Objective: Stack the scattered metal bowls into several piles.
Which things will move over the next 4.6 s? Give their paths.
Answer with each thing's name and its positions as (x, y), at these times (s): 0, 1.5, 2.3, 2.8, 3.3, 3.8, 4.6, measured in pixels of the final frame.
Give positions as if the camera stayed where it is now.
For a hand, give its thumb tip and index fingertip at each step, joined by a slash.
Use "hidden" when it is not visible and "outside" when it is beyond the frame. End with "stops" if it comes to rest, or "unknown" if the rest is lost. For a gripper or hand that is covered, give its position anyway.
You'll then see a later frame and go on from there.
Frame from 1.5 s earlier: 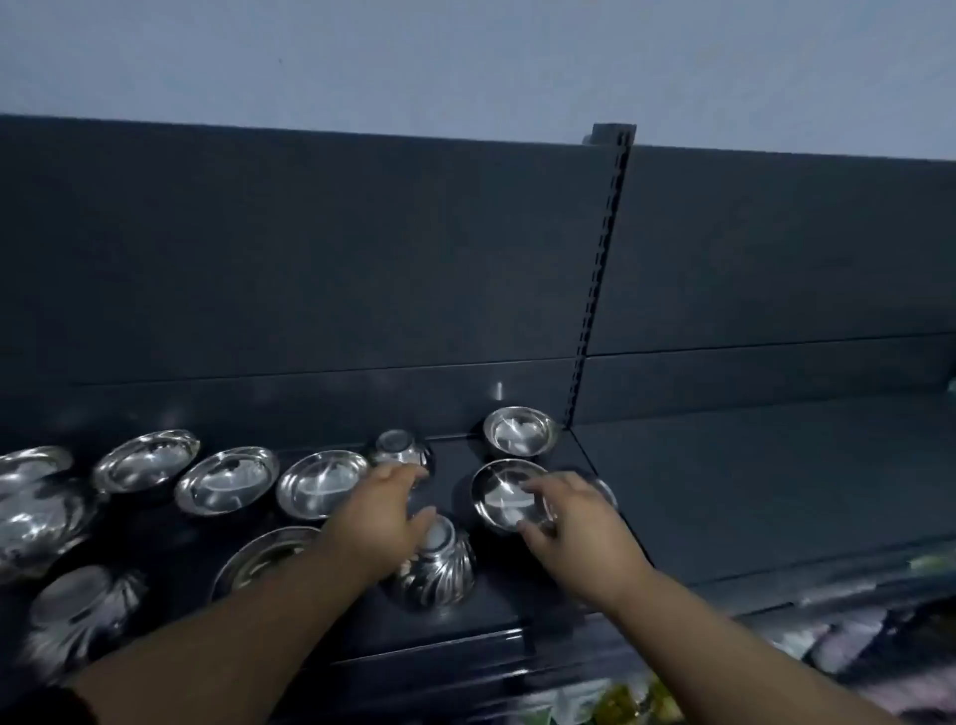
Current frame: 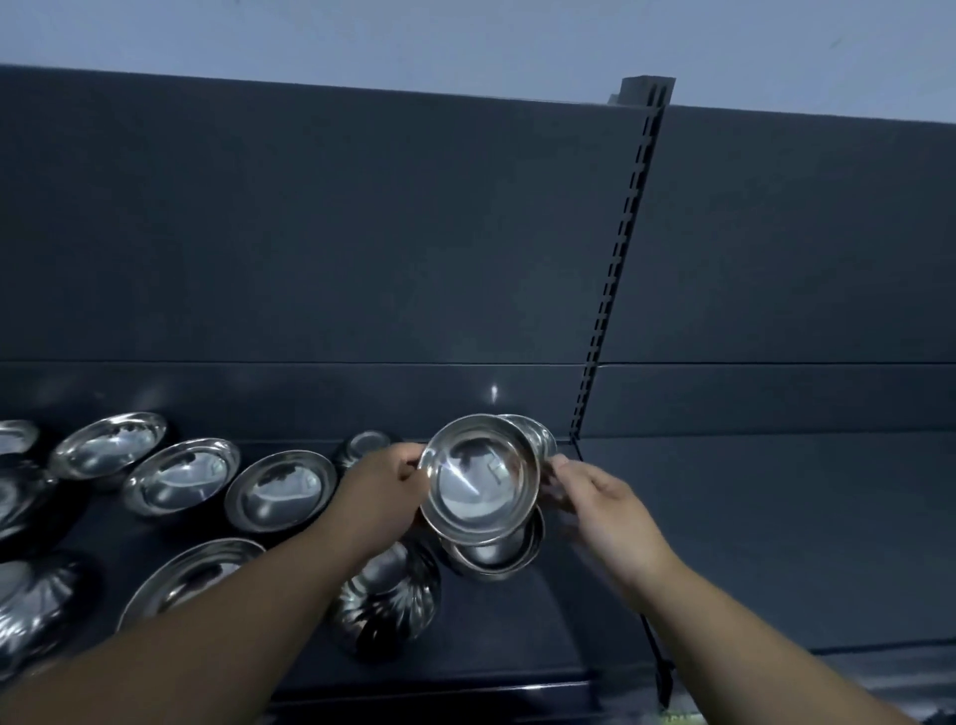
steel bowl: (494, 550) (494, 550) (490, 550) (518, 496) hidden hidden hidden
steel bowl: (480, 478) (473, 509) (490, 539) (518, 488) hidden hidden hidden
steel bowl: (533, 439) (524, 473) (501, 488) (530, 433) (522, 427) stops
fluted steel bowl: (385, 595) (385, 595) (385, 595) (385, 595) (385, 595) (402, 585) (416, 570)
left hand: (428, 467)/(445, 455) (441, 488)/(445, 484) (458, 483)/(453, 479) (480, 456)/(477, 444) (472, 453)/(466, 437) (410, 628)/(408, 520) (429, 540)/(401, 500)
right hand: (549, 461)/(529, 474) (561, 485)/(546, 482) (546, 497)/(530, 509) (558, 455)/(547, 456) (580, 493)/(563, 504) (458, 548)/(454, 552) (453, 613)/(441, 531)

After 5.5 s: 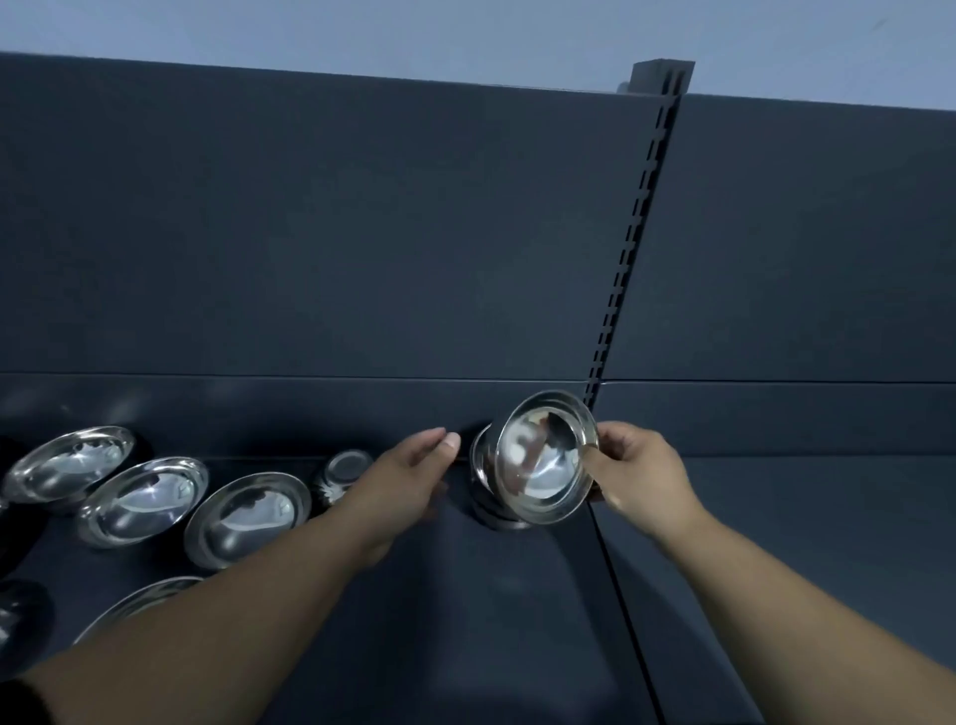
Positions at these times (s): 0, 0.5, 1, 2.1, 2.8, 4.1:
fluted steel bowl: (544, 457) (534, 448) (531, 441) (523, 444) stops
steel bowl: (248, 520) (248, 520) (248, 520) (248, 520) (264, 517) (270, 486)
steel bowl: (143, 501) (143, 501) (143, 501) (143, 501) (153, 495) (122, 475)
left hand: (458, 437)/(457, 424) (477, 448)/(484, 447) (481, 454)/(480, 444) (109, 603)/(103, 550) (147, 539)/(167, 502) (93, 508)/(83, 466)
right hand: (583, 454)/(565, 450) (578, 441)/(575, 455) (561, 430)/(559, 435) (274, 606)/(283, 596) (280, 525)/(294, 536) (296, 511)/(295, 493)

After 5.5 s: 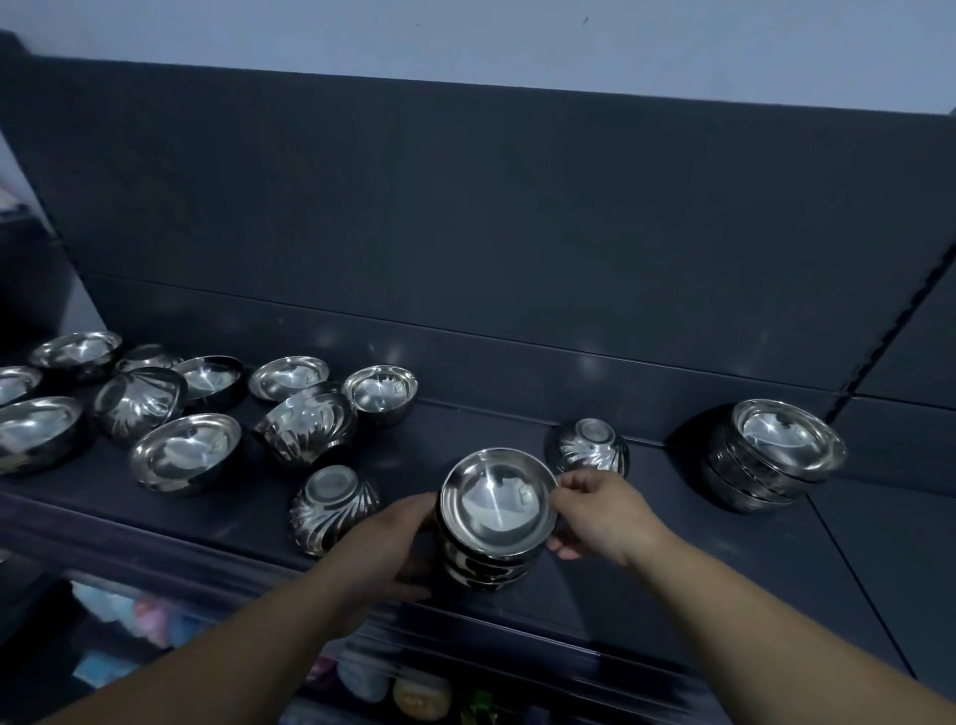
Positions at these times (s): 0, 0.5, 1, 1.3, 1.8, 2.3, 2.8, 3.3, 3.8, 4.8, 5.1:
fluted steel bowl: (590, 450) (590, 450) (593, 445) (585, 444) (587, 440) (592, 448) (628, 416) (548, 403) (517, 429) (574, 416) (587, 417)
steel bowl: (497, 502) (513, 481) (532, 458) (528, 445) (528, 441) (527, 443) (528, 441) (519, 456) (519, 456) (589, 451) hidden
steel bowl: (491, 562) (509, 536) (530, 505) (528, 491) (531, 490) (531, 494) (528, 491) (516, 488) (516, 488) (576, 470) hidden
steel bowl: (488, 578) (508, 548) (539, 516) (537, 500) (532, 498) (531, 503) (528, 501) (515, 500) (515, 500) (577, 479) hidden
left hand: (442, 499)/(466, 498) (483, 485)/(473, 455) (531, 523)/(529, 446) (531, 505)/(481, 424) (523, 481)/(480, 426) (520, 485)/(479, 428) (517, 451)/(485, 402) (508, 366)/(521, 358) (475, 422)/(477, 438) (550, 429)/(539, 425) (550, 451)/(525, 443)
right hand: (552, 496)/(540, 496) (565, 480)/(556, 496) (583, 463)/(601, 424) (570, 480)/(592, 416) (572, 475)/(599, 414) (560, 482)/(604, 429) (610, 399)/(630, 394) (594, 339)/(563, 379) (560, 417)/(552, 411) (616, 479)/(618, 443) (606, 508)/(607, 493)

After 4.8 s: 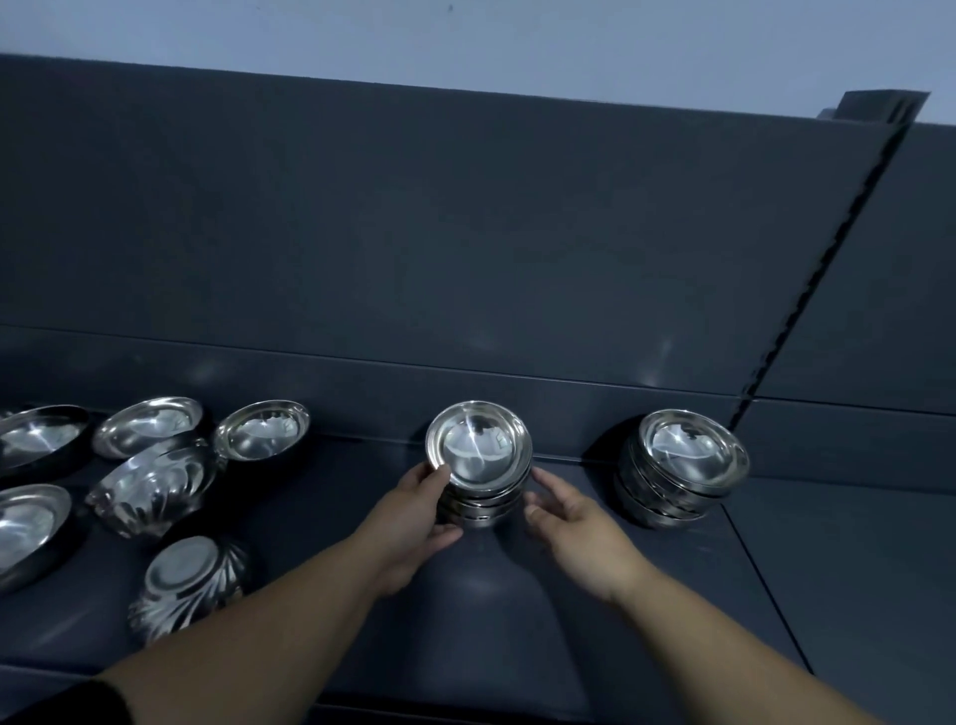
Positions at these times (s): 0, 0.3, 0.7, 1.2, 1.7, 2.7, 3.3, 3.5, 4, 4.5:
fluted steel bowl: (188, 584) (188, 584) (188, 584) (188, 584) (181, 590) (110, 470) (78, 471) (82, 472) (153, 508) (258, 533)
steel bowl: (146, 465) (146, 465) (146, 465) (146, 465) (141, 467) hidden (174, 516) (192, 523) (286, 532) (352, 458)
fluted steel bowl: (158, 492) (158, 492) (158, 492) (158, 492) (149, 496) hidden (94, 495) stops
left hand: (450, 467)/(442, 459) (450, 493)/(428, 481) (322, 577)/(304, 514) (74, 559)/(59, 492) (106, 520)/(124, 460) (38, 471)/(65, 455) (4, 483)/(20, 478) (12, 481)/(40, 479) (93, 510)/(99, 506) (204, 529)/(211, 527)
right hand: (525, 515)/(528, 471) (515, 548)/(519, 527) (392, 588)/(400, 544) (180, 599)/(230, 527) (141, 651)/(212, 523) (163, 432)/(158, 464) (193, 497)/(204, 488) (219, 508)/(226, 489) (311, 522)/(324, 491) (397, 455)/(403, 419)

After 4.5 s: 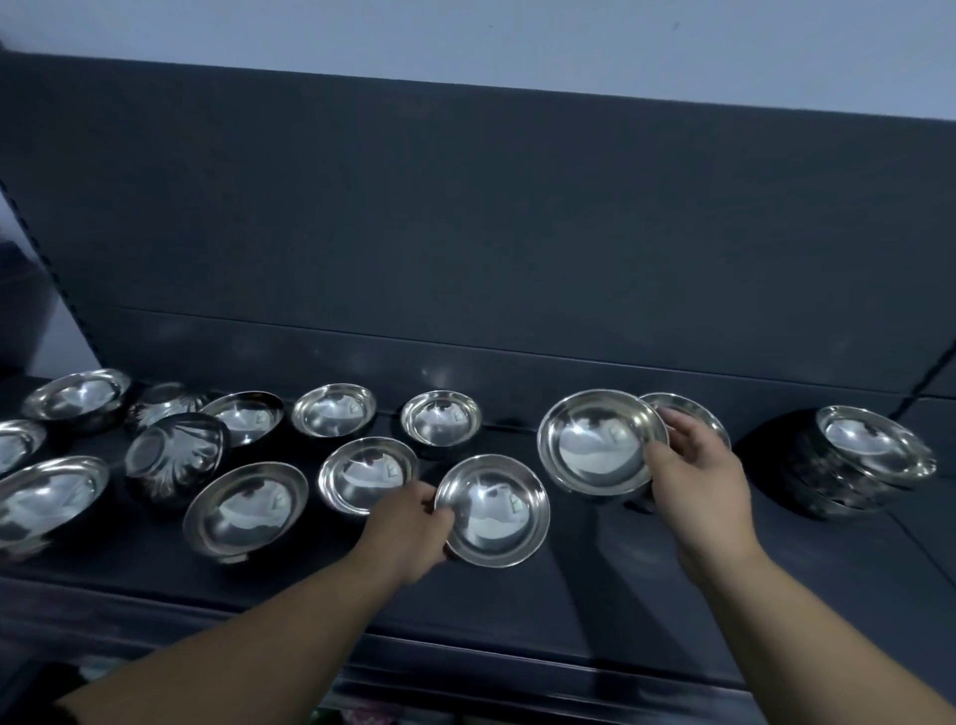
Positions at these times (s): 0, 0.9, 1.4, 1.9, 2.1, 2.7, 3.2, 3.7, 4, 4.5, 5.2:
fluted steel bowl: (491, 510) (515, 553) hidden hidden hidden hidden hidden hidden hidden hidden hidden
steel bowl: (600, 442) (520, 506) (511, 507) (511, 507) (511, 507) (511, 507) (511, 507) (524, 545) (524, 545) (519, 542) (584, 527)
fluted steel bowl: (367, 475) (367, 475) (367, 475) (370, 477) (379, 476) (518, 406) (568, 435) (531, 466) (532, 460) (518, 476) (575, 461)
steel bowl: (246, 510) (246, 510) (246, 510) (260, 512) (276, 509) (409, 451) (511, 492) (520, 526) (520, 525) (513, 530) (571, 515)
left hand: (446, 505)/(448, 503) (458, 516)/(464, 494) (280, 507)/(270, 468) (226, 522)/(211, 504) (233, 523)/(225, 500) (369, 470)/(363, 437) (481, 491)/(474, 460) (478, 487)/(477, 455) (479, 482)/(475, 438) (484, 471)/(471, 443) (542, 473)/(520, 442)
right hand: (645, 440)/(646, 407) (561, 474)/(556, 462) (391, 489)/(396, 443) (376, 497)/(428, 450) (397, 489)/(410, 462) (552, 419)/(554, 392) (615, 448)/(598, 428) (578, 475)/(562, 491) (578, 472)/(559, 481) (556, 478)/(548, 478) (577, 560)/(601, 518)

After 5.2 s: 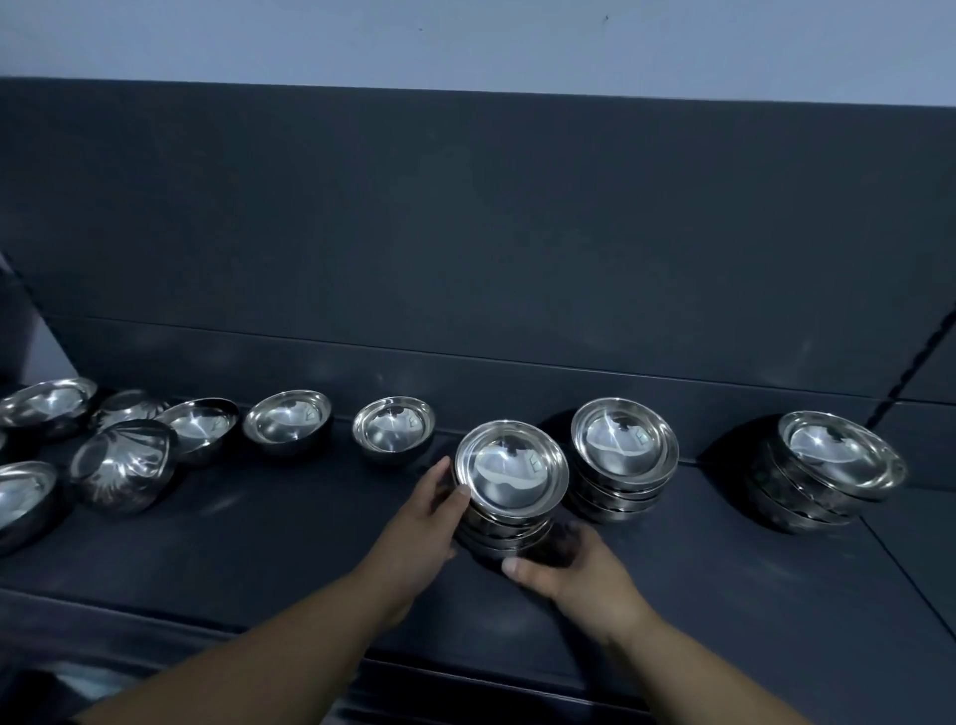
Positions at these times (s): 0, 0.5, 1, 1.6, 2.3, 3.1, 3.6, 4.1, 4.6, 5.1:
steel bowl: (21, 502) (21, 502) (21, 502) (13, 512) outside (198, 516) (160, 520) (200, 505) stops
fluted steel bowl: (124, 465) (124, 465) (124, 465) (110, 465) (123, 421) (245, 474) (224, 464) (234, 479) (281, 474) (307, 494)
steel bowl: (394, 426) (394, 426) (394, 426) (394, 426) (394, 426) (394, 426) (394, 426) (393, 426) (390, 409) (340, 429)
left hand: (466, 481)/(452, 449) (358, 538)/(328, 498) (106, 508)/(77, 461) outside outside (184, 493)/(206, 477) (182, 458)/(185, 472) (192, 469)/(206, 474) (242, 465)/(257, 465) (278, 457)/(284, 457)
right hand: (496, 573)/(541, 528) (401, 614)/(417, 566) (199, 537)/(239, 479) (81, 462)/(177, 428) (128, 434)/(156, 420) (262, 514)/(246, 500) (289, 501)/(248, 442) (382, 439)/(429, 444) (395, 439)/(405, 430) (372, 431)/(365, 436)

